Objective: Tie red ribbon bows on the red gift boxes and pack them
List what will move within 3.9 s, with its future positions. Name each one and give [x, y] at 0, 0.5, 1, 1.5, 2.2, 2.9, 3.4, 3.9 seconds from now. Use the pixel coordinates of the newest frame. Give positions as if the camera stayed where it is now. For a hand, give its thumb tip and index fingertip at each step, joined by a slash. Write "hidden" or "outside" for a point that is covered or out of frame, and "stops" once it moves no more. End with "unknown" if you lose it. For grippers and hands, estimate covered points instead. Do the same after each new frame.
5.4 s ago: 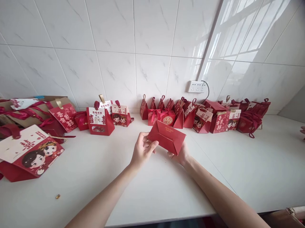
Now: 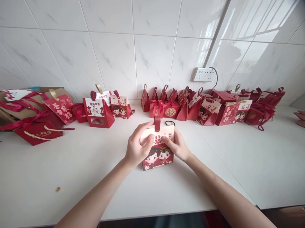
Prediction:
red gift box with cartoon couple and cream flap: [158, 149] [164, 131] [168, 133] [157, 132] [158, 133] [169, 133] [160, 128] [157, 136]
left hand: [154, 135]/[153, 122] [154, 140]/[153, 124] [159, 149]/[149, 124] [140, 121]/[147, 126] [143, 123]/[148, 129] [151, 132]/[153, 132] [153, 139]/[136, 113] [142, 124]/[149, 129]
right hand: [163, 135]/[162, 129] [175, 127]/[173, 120] [174, 127]/[168, 124] [173, 123]/[171, 134] [176, 126]/[176, 145] [167, 126]/[163, 129] [178, 123]/[171, 124] [177, 124]/[175, 136]

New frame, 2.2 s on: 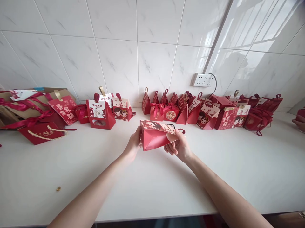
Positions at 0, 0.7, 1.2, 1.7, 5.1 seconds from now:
red gift box with cartoon couple and cream flap: [158, 135] [170, 136] [161, 130] [157, 139] hidden
red gift box with window and white wedding card: [101, 115] [101, 115] [101, 115] [101, 115] [149, 122]
left hand: [144, 125]/[149, 132] [152, 134]/[154, 134] [154, 141]/[137, 116] [143, 127]/[150, 132] [161, 131]/[138, 110]
right hand: [176, 129]/[176, 147] [167, 128]/[163, 132] [178, 126]/[171, 127] [177, 127]/[175, 139] unknown

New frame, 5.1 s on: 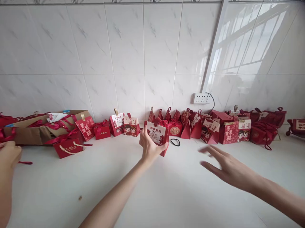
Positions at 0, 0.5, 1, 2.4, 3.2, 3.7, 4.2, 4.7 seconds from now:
red gift box with window and white wedding card: [157, 137] [173, 150] [181, 155] [178, 152] [177, 155] [174, 137] [179, 143] [179, 146]
left hand: [167, 144]/[148, 127] [163, 146]/[165, 142] [167, 151]/[175, 150] [168, 149]/[176, 145] [163, 146]/[169, 142] [169, 148]/[161, 137] [168, 159]/[162, 136] [166, 159]/[159, 134]

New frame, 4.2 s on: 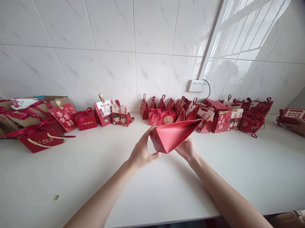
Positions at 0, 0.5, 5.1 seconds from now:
red gift box with gold emblem and rope handles: [42, 137] [42, 137] [162, 148]
red satin ribbon: [35, 128] [35, 128] [164, 135]
left hand: [159, 151]/[153, 126] [157, 151]/[150, 125] [155, 154]/[158, 142]

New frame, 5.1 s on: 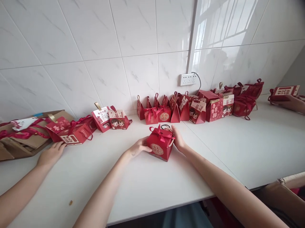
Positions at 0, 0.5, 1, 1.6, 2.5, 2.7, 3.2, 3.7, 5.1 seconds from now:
red gift box with gold emblem and rope handles: [161, 144] [158, 149] [156, 148] [155, 148] [154, 149] [153, 150] [153, 151] [156, 153] [157, 164]
red satin ribbon: [161, 132] [156, 139] [154, 138] [160, 133] [154, 136] [153, 138] [154, 140] [156, 142] [156, 151]
left hand: [154, 151]/[156, 139] [154, 143]/[150, 129] [155, 144]/[149, 131] [152, 143]/[148, 142] [132, 132]/[131, 134] [117, 133]/[115, 139] [143, 136]/[143, 139] [149, 141]/[148, 141] [149, 150]/[138, 160]

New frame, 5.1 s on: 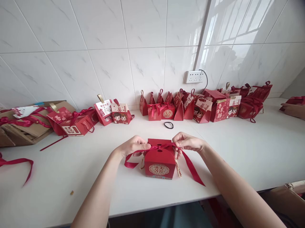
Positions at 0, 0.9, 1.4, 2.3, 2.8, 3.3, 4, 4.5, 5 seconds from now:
red satin ribbon: [160, 147] [160, 147] [154, 142] [157, 140] [155, 144] stops
left hand: [153, 146]/[141, 154] [148, 150]/[142, 155] [147, 146]/[149, 142] [156, 132]/[159, 137] [157, 134]/[156, 137] [154, 143]/[154, 145] [159, 138]/[161, 147] [157, 136]/[160, 145] [153, 138]/[144, 152]
right hand: [176, 145]/[177, 150] [177, 140]/[175, 144] [157, 138]/[156, 145] [155, 143]/[156, 142] [154, 148]/[156, 149] [158, 139]/[166, 134] [159, 137]/[163, 137] [161, 138]/[160, 142] [164, 140]/[162, 145]

